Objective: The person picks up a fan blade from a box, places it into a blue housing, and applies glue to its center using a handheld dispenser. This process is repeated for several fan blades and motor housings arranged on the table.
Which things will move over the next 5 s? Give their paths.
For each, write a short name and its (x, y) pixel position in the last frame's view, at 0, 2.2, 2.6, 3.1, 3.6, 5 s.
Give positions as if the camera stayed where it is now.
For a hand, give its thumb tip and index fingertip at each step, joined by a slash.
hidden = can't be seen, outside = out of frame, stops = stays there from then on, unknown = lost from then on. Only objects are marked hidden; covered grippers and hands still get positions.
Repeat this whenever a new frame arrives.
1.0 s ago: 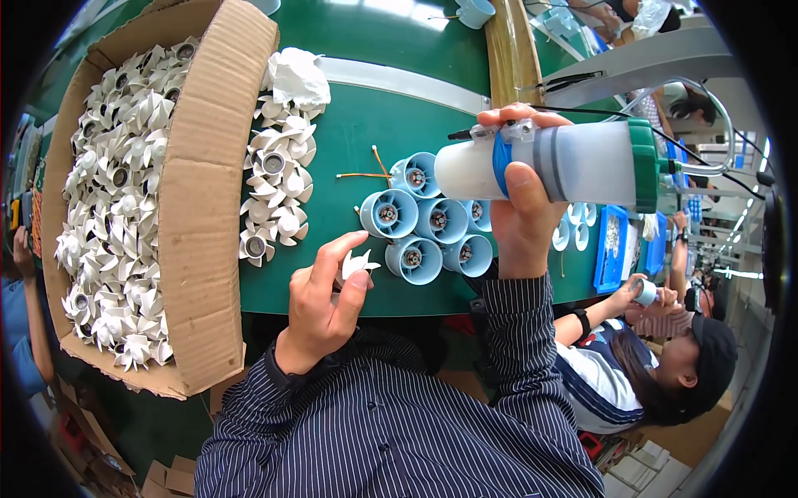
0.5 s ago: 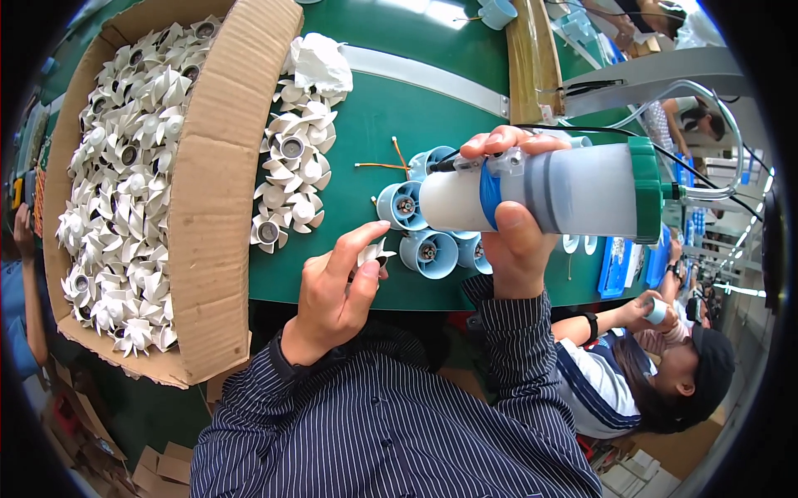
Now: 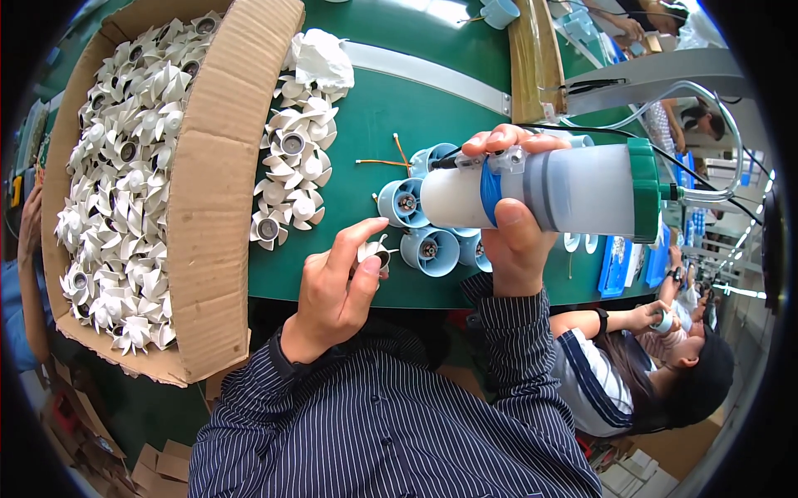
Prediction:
white glue dispenser with green cap: hidden hidden (560, 265) (654, 257) (713, 230) (713, 230)
white fan blade: (373, 255) (375, 258) (375, 257) (380, 266) (450, 326) (490, 252)
white fan blade: hidden hidden hidden hidden (421, 367) (473, 303)
left hand: (369, 258)/(380, 219) (375, 258)/(377, 227) (377, 257)/(379, 226) (377, 268)/(380, 221) (429, 323)/(442, 291) (457, 306)/(457, 282)

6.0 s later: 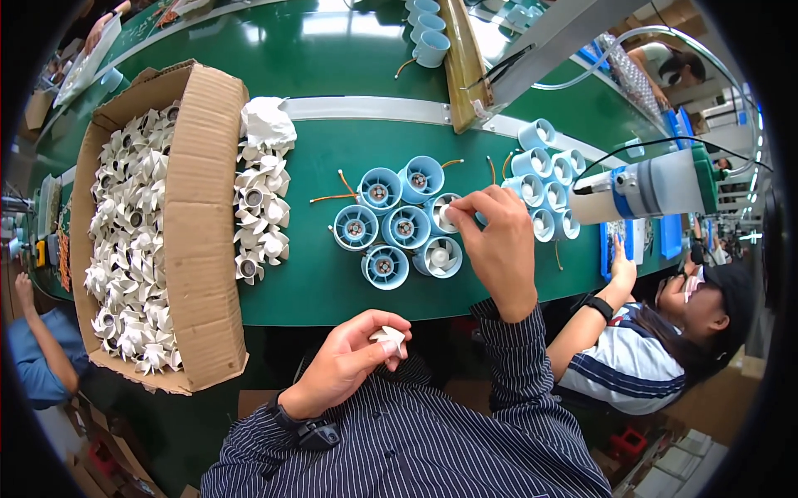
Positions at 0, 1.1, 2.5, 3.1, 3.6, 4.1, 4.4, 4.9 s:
blue motor housing: (421, 178) (421, 178) (421, 178) (421, 178) (421, 178) (421, 178) (423, 178) (484, 159)
blue motor housing: (407, 228) (407, 228) (407, 228) (407, 228) (407, 228) (407, 228) (407, 228) (448, 178)
blue motor housing: (445, 213) (445, 213) (445, 213) (445, 213) (445, 213) (450, 193) (462, 196) (479, 200)
blue motor housing: (439, 256) (439, 256) (439, 256) (439, 256) (439, 256) (439, 256) (446, 224) (503, 225)
white fan blade: (440, 258) (440, 258) (440, 258) (440, 258) (440, 258) (440, 258) (448, 222) (479, 222)
white fan blade: (448, 214) (448, 212) (448, 212) (448, 212) (448, 212) (463, 207) (472, 204) (485, 199)
white fan blade: (389, 340) (369, 318) (425, 178) (425, 178) (425, 178) (425, 178) (425, 178) (485, 160)
white fan blade: hidden hidden hidden hidden hidden (91, 199) (104, 307) (335, 337)
left hand: (393, 343)/(408, 326) (345, 287)/(391, 296) (147, 314)/(137, 262) (184, 199)/(175, 154) (170, 204)/(169, 169) (99, 205)/(99, 174) (96, 328)/(94, 261) (354, 354)/(353, 306)
right hand: (454, 211)/(462, 210) (391, 330)/(388, 317) (449, 198)/(450, 177) (465, 239)/(465, 208) (451, 234)/(456, 226) (453, 203)/(450, 191) (450, 196)/(440, 183) (498, 181)/(496, 166)

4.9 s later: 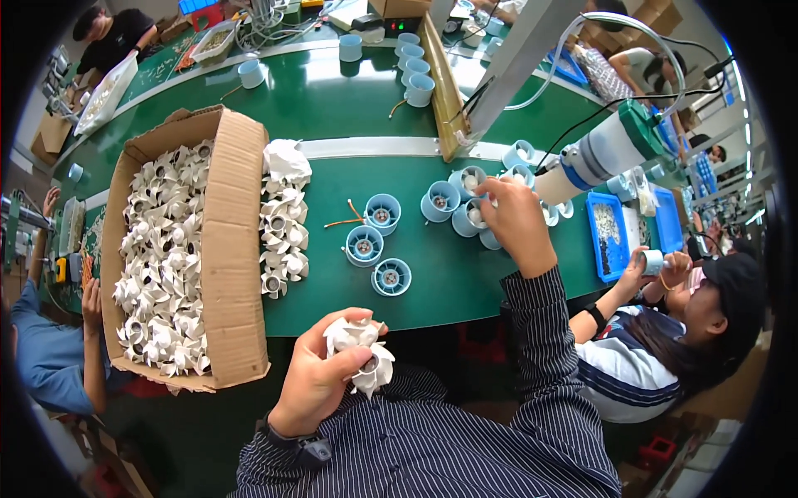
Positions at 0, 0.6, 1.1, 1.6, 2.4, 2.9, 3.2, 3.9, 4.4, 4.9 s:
white fan blade: (471, 233) (501, 230) stops
white fan blade: (370, 367) (376, 328) (384, 293) (449, 197) (439, 193) stops
white fan blade: hidden hidden (350, 349) (341, 347) (343, 336) (345, 323) (347, 326) (269, 262) stops
white fan blade: (349, 336) (345, 306) (345, 304) (340, 307) (335, 290) (321, 276) (315, 288) (296, 348) (351, 335) (413, 307)
left hand: (366, 349)/(364, 311) (366, 312)/(355, 278) (344, 302)/(355, 282) (331, 302)/(348, 285) (313, 289)/(338, 268) (296, 284)/(320, 254) (301, 299)/(312, 261) (296, 360)/(302, 324) (357, 345)/(366, 313) (350, 321)/(366, 306)
right hand: (485, 200)/(482, 187) (390, 338)/(393, 315) (402, 287)/(408, 281) (464, 190)/(470, 192) (446, 190)/(451, 187) (356, 358)/(362, 339) (360, 345)/(361, 333) (306, 296)/(297, 281) (377, 338)/(379, 326) (422, 303)/(429, 291)

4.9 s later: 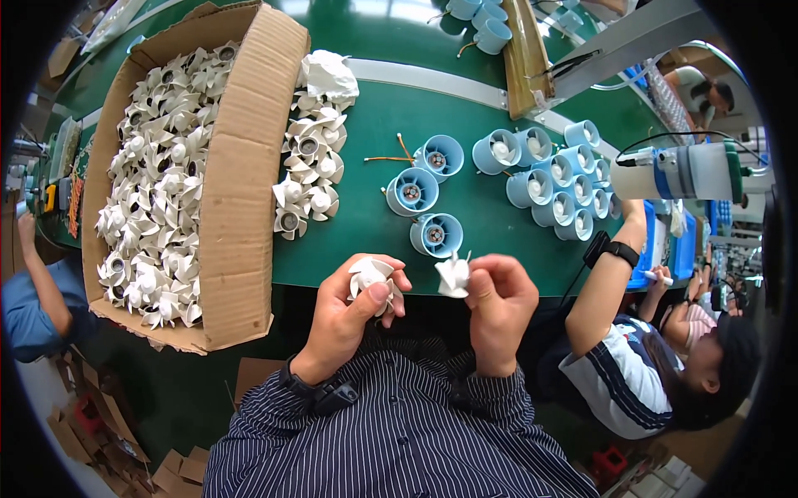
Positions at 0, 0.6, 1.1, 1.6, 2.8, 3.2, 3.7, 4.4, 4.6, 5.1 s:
blue motor housing: (413, 192) (413, 192) (413, 192) (413, 192) (413, 192) (413, 192) (413, 192) (413, 192) (413, 192) (517, 221)
blue motor housing: (439, 158) (439, 158) (439, 158) (439, 158) (439, 158) (439, 158) (439, 158) (439, 158) (439, 158) (516, 183)
white fan blade: (454, 275) (437, 238) stops
white fan blade: (372, 280) (395, 293) (415, 290) (416, 279) (416, 191) (421, 193) (421, 193) (421, 193) (421, 193) (499, 219)
white fan blade: hidden (366, 306) hidden hidden (372, 262) (392, 243) (450, 155) (441, 155) (454, 167) (516, 184)
left hand: (383, 284)/(398, 264) (406, 311)/(404, 292) (401, 302)/(410, 273) (391, 282)/(403, 249) (398, 274)/(391, 239) (404, 267)/(413, 257) (400, 275)/(398, 261) (429, 252)/(415, 143) (437, 262)/(446, 156) (499, 264)/(509, 182)
right hand: (464, 272)/(474, 259) (456, 235)/(466, 226) (457, 231)/(465, 218) (435, 264)/(440, 249) (415, 214)/(417, 190) (415, 238)/(422, 227) (464, 143)/(472, 144) (449, 145)/(449, 130) (469, 187)/(472, 172) (497, 284)/(505, 273)

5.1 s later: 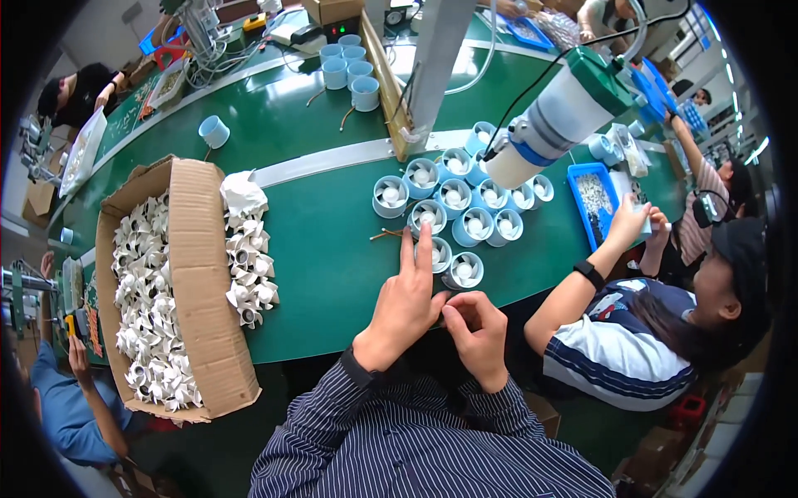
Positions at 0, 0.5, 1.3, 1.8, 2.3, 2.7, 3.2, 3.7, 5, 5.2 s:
blue motor housing: (434, 254) (433, 252) (491, 216) (492, 218) hidden hidden hidden hidden hidden hidden
blue motor housing: (390, 195) (411, 200) (446, 193) (469, 189) hidden hidden hidden hidden hidden hidden
blue motor housing: (473, 227) (471, 225) (522, 216) (522, 217) hidden hidden hidden hidden hidden hidden
blue motor housing: (464, 270) (476, 263) (510, 245) (509, 247) hidden hidden hidden hidden hidden hidden
blue motor housing: (505, 227) (503, 227) (551, 217) (548, 218) hidden hidden hidden hidden hidden hidden
white fan blade: (506, 227) (507, 227) (552, 217) (549, 218) hidden hidden hidden hidden hidden hidden
white fan blade: (475, 225) (474, 225) (523, 216) (524, 217) hidden hidden hidden hidden hidden hidden
white fan blade: (390, 195) (413, 200) (449, 192) (472, 188) hidden hidden hidden hidden hidden hidden
white fan blade: (465, 270) (476, 263) (510, 245) (512, 247) hidden hidden hidden hidden hidden hidden
white fan blade: (435, 254) (436, 252) (492, 215) (495, 217) hidden hidden hidden hidden hidden hidden
blue motor housing: hidden hidden hidden hidden hidden hidden (359, 133) (318, 204) (314, 243) (314, 246)
blue motor housing: hidden hidden hidden hidden hidden hidden (401, 154) (390, 205) (397, 219) (395, 221)
blue motor housing: hidden hidden hidden hidden hidden hidden (392, 129) (359, 189) (358, 224) (358, 224)
blue motor housing: hidden hidden hidden hidden hidden hidden (356, 109) (326, 172) (321, 209) (321, 209)
left hand: (443, 295)/(416, 222) (415, 260)/(414, 170) (474, 244)/(482, 173) (389, 294)/(385, 255) (343, 313)/(341, 295) (348, 321)/(347, 301) (343, 316)/(341, 298) (325, 303)/(310, 275) (330, 273)/(290, 231) (331, 260)/(289, 217)
right hand: (443, 314)/(448, 302) (425, 302)/(429, 274) (497, 269)/(506, 274) (401, 274)/(411, 274) (287, 107)/(285, 91) (345, 59)/(356, 42) (327, 99)/(353, 86) (318, 185)/(349, 164) (387, 173)/(366, 152) (382, 179)/(341, 159)

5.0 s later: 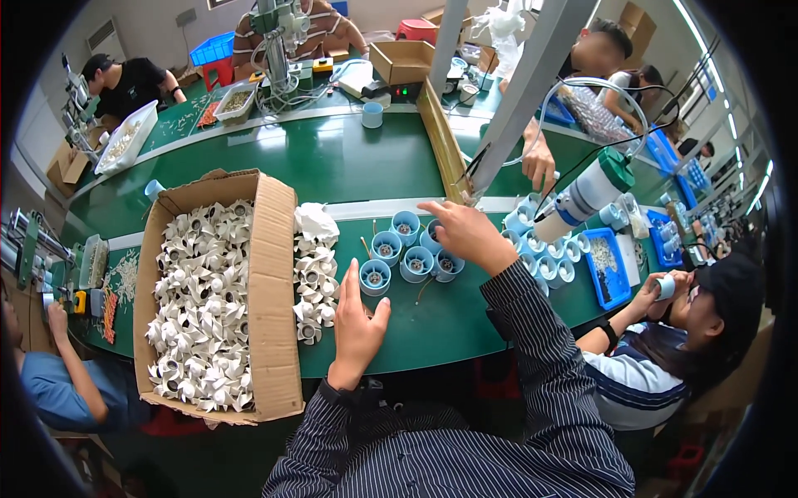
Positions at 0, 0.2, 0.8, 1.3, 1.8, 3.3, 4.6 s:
blue motor housing: (374, 276) (374, 278) (382, 303) stops
blue motor housing: (448, 264) (447, 265) (461, 310) (454, 311) stops
blue motor housing: (416, 263) (416, 263) (420, 318) (419, 321) stops
blue motor housing: (385, 247) (385, 247) (385, 247) (394, 269) stops
blue motor housing: (405, 227) (403, 228) (417, 259) stops
blue motor housing: (433, 237) (428, 240) (426, 287) (422, 288) stops
blue motor housing: (372, 115) (372, 115) (372, 115) (372, 115) (372, 115) (445, 248) (455, 245)
left hand: (385, 304)/(352, 263) (387, 293)/(356, 250) (401, 324)/(371, 272) (419, 339)/(380, 269) (404, 349)/(367, 298) (381, 337)/(369, 311) (416, 351)/(380, 270)
right hand: (441, 225)/(426, 205) (437, 229)/(406, 207) (438, 274)/(422, 245) (453, 274)/(452, 248) (449, 241)/(447, 213) (455, 246)/(452, 241) (462, 253)/(454, 232)

